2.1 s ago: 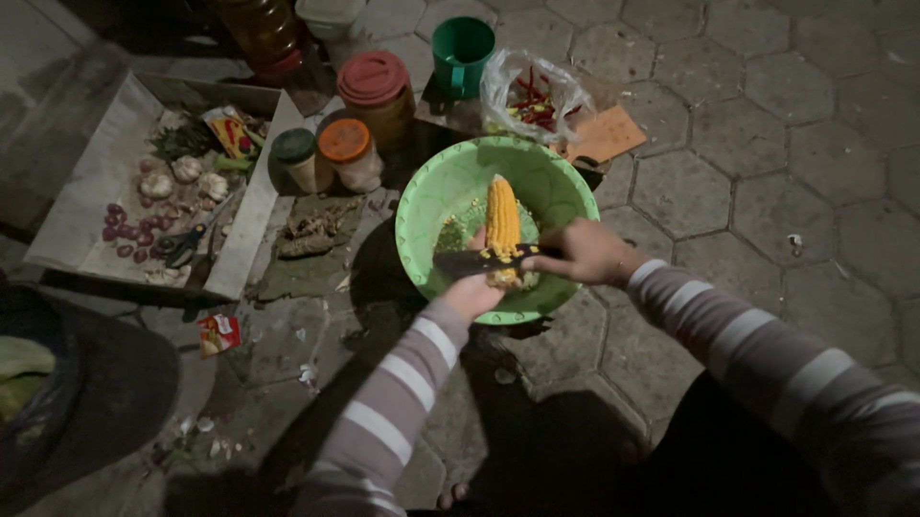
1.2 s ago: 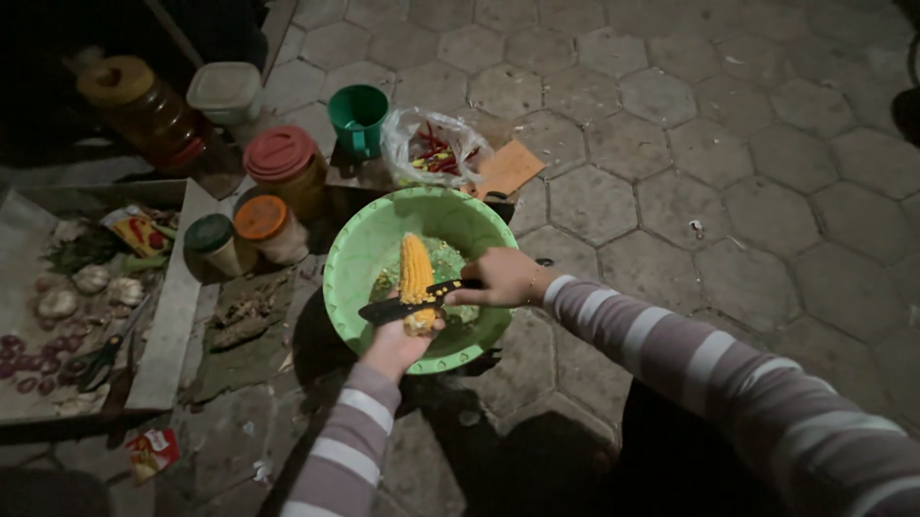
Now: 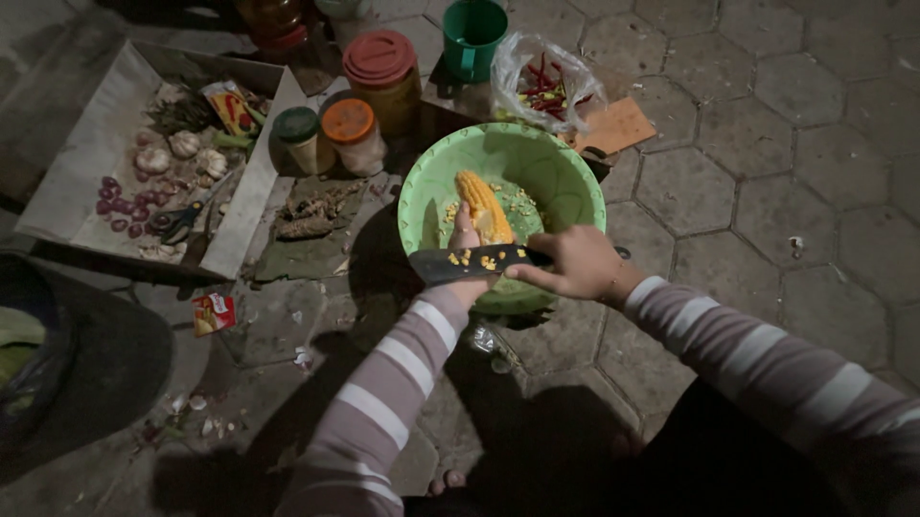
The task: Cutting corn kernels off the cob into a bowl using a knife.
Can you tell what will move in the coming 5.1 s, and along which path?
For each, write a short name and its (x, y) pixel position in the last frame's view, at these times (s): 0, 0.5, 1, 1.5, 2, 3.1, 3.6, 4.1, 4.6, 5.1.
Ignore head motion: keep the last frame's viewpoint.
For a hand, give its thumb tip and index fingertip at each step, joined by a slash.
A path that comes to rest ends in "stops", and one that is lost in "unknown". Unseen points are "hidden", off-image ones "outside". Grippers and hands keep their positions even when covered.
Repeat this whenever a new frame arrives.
yellow corn cob: (484, 213) (483, 208) (489, 211) (483, 213) (486, 220) (501, 231) (500, 241) (484, 222) (489, 216) (488, 210)
black-bladed knife: (486, 260) (486, 254) (492, 255) (493, 250) (495, 249) (503, 245) (525, 236) (502, 245) (486, 245) (484, 234)
left hand: (459, 202)/(491, 204) (457, 206)/(494, 210) (464, 207)/(498, 212) (460, 211)/(491, 210) (466, 220)/(489, 226) (489, 235)/(512, 243) (488, 231)/(512, 246) (468, 222)/(486, 225) (463, 200)/(499, 210) (465, 198)/(499, 207)
right hand: (513, 276)/(539, 263) (512, 272)/(534, 255) (522, 270)/(547, 252) (521, 266)/(546, 254) (520, 260)/(544, 254) (529, 253)/(558, 249) (547, 240)/(586, 262) (528, 257)/(558, 271) (511, 268)/(537, 253) (505, 249)/(543, 248)

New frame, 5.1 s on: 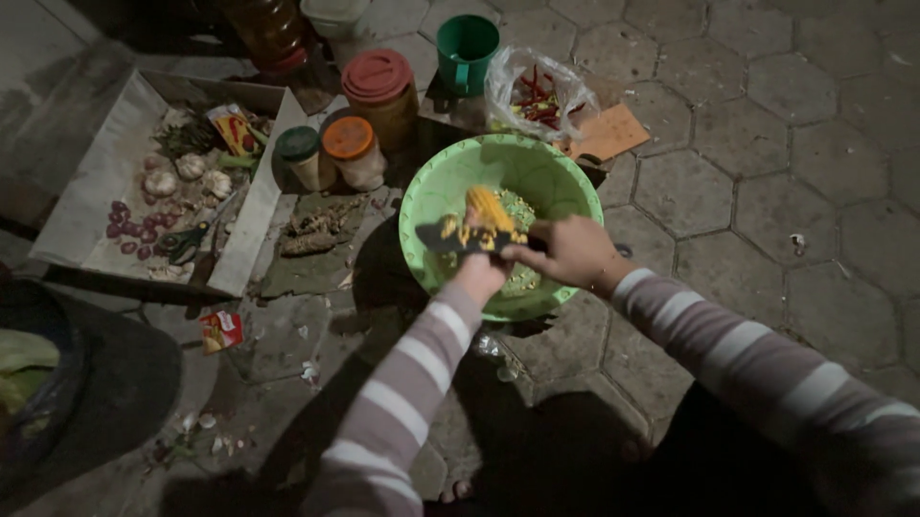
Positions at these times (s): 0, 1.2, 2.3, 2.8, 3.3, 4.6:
black-bladed knife: (486, 240) (508, 243) (522, 238) (518, 203) (487, 256) (491, 238)
left hand: (467, 205)/(500, 213) (478, 225)/(504, 234) (488, 238)/(505, 242) (463, 227)/(487, 228) (450, 213)/(488, 211) (466, 212)/(489, 215)
right hand: (508, 254)/(545, 252) (535, 254)/(565, 255) (544, 249)/(565, 247) (540, 218)/(565, 247) (513, 271)/(545, 264) (520, 251)/(557, 257)

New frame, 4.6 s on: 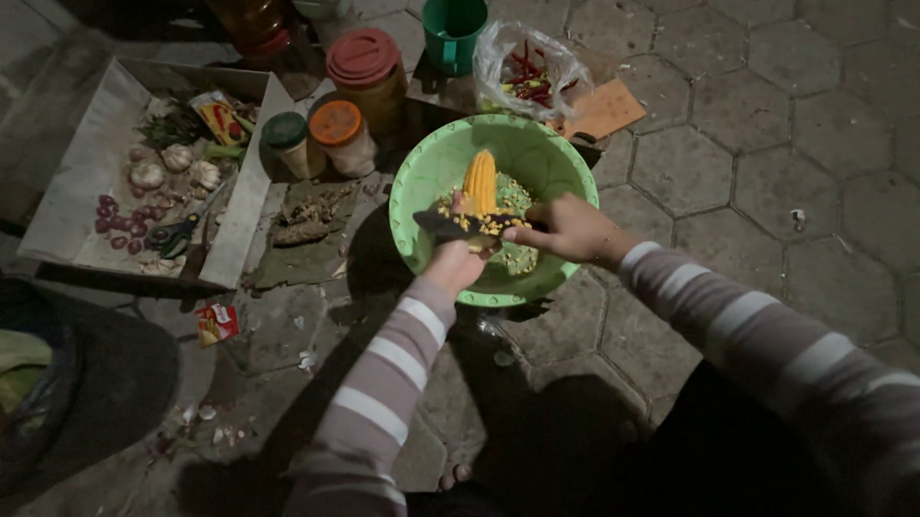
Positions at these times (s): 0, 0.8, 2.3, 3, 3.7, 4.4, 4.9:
yellow corn cob: (479, 195) (500, 212) (503, 222) (475, 205) (482, 206) (486, 204) (482, 212)
black-bladed knife: (482, 225) (516, 193) (512, 230) (491, 223) (476, 246) (473, 242) (486, 244)
left hand: (456, 199)/(479, 202) (475, 209)/(502, 216) (478, 217)/(500, 228) (467, 211)/(486, 211) (461, 199)/(487, 202) (461, 203)/(488, 211) (465, 215)/(487, 220)
right hand: (510, 238)/(550, 243) (543, 206)/(548, 221) (540, 240)/(554, 237) (521, 231)/(537, 246) (504, 265)/(537, 249) (501, 254)/(528, 250) (509, 256)/(538, 250)

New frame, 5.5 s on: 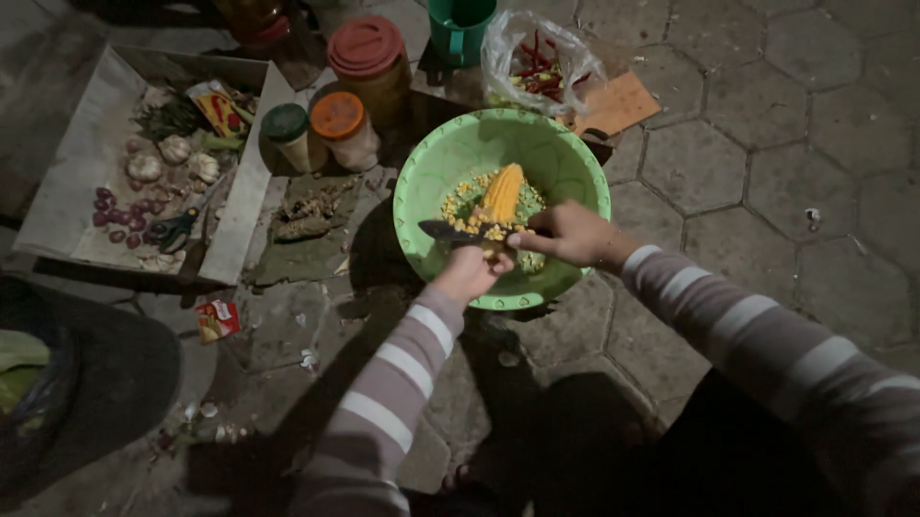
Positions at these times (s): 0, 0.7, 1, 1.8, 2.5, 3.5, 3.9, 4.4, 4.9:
yellow corn cob: (499, 205) (496, 208) (492, 208) (435, 191) (525, 192) (501, 192) (488, 212) (499, 203) (515, 191)
black-bladed knife: (486, 234) (499, 227) (489, 227) (551, 191) (558, 200) (562, 189) (564, 168) (529, 183) (497, 235)
left hand: (481, 221)/(500, 226) (484, 225)/(501, 232) (482, 227)/(498, 231) (436, 205)/(420, 193) (532, 242)/(504, 197) (506, 236)/(487, 197) (490, 211)/(492, 215) (484, 208)/(509, 215) (486, 205)/(522, 224)
right hand: (514, 241)/(549, 248) (525, 237)/(553, 240) (517, 238)/(549, 241) (591, 222)/(583, 221) (588, 217)/(588, 226) (593, 215)/(595, 229) (574, 199)/(588, 202) (558, 217)/(579, 221) (531, 251)/(561, 253)

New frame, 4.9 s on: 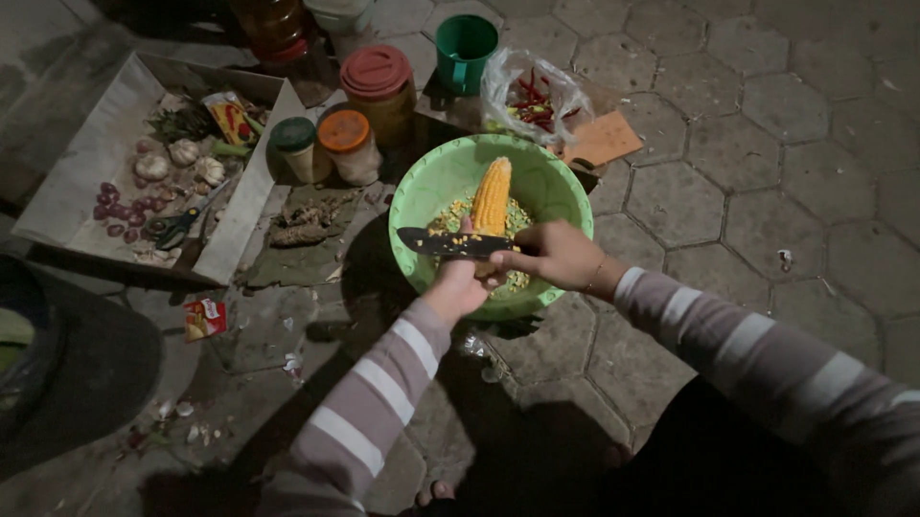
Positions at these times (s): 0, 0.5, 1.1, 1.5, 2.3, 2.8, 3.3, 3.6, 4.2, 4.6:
yellow corn cob: (490, 207) (482, 215) (488, 233) (472, 233) (478, 220) (474, 221) (472, 223) (471, 227) (482, 226) (495, 232)
black-bladed knife: (467, 246) (474, 241) (520, 192) (478, 225) (462, 263) (477, 250) (484, 241) (481, 224) (469, 259) (474, 252)
left hand: (463, 219)/(496, 238) (462, 229)/(485, 245) (460, 235)/(486, 257) (459, 233)/(479, 247) (455, 225)/(490, 247) (453, 232)/(485, 251) (462, 246)/(479, 250) (445, 237)/(477, 251) (458, 228)/(490, 245) (485, 252)/(500, 261)
right hand: (497, 261)/(529, 266) (502, 253)/(529, 254) (541, 209)/(552, 220) (505, 241)/(533, 258) (492, 272)/(522, 271) (504, 262)/(543, 258) (501, 245)/(514, 276) (507, 236)/(531, 270) (496, 269)/(524, 272) (501, 263)/(529, 264)

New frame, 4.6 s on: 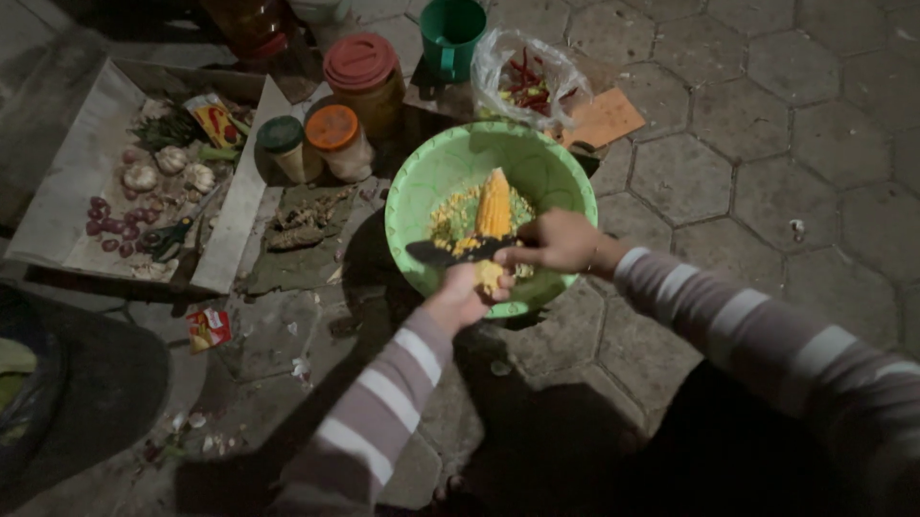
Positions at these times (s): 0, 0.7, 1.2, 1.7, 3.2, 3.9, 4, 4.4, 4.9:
yellow corn cob: (493, 225) (468, 233) (476, 225) (478, 231) (471, 224) (465, 213) (468, 207) (484, 219) (463, 190)
black-bladed knife: (473, 250) (483, 238) (463, 267) (468, 265) (517, 219) (528, 207) (532, 198) (519, 192) (491, 213)
left hand: (485, 247)/(500, 256) (445, 236)/(478, 248) (455, 230)/(496, 241) (459, 233)/(493, 244) (444, 210)/(482, 229) (464, 211)/(482, 205) (465, 209)/(481, 205) (466, 204)/(491, 206) (453, 197)/(475, 199)
right hand: (502, 260)/(531, 258) (510, 243)/(543, 267) (495, 277)/(527, 277) (497, 275)/(517, 272) (538, 215)/(567, 263) (555, 235)/(563, 241) (558, 231)/(569, 239) (545, 225)/(559, 231) (518, 233)/(543, 236)

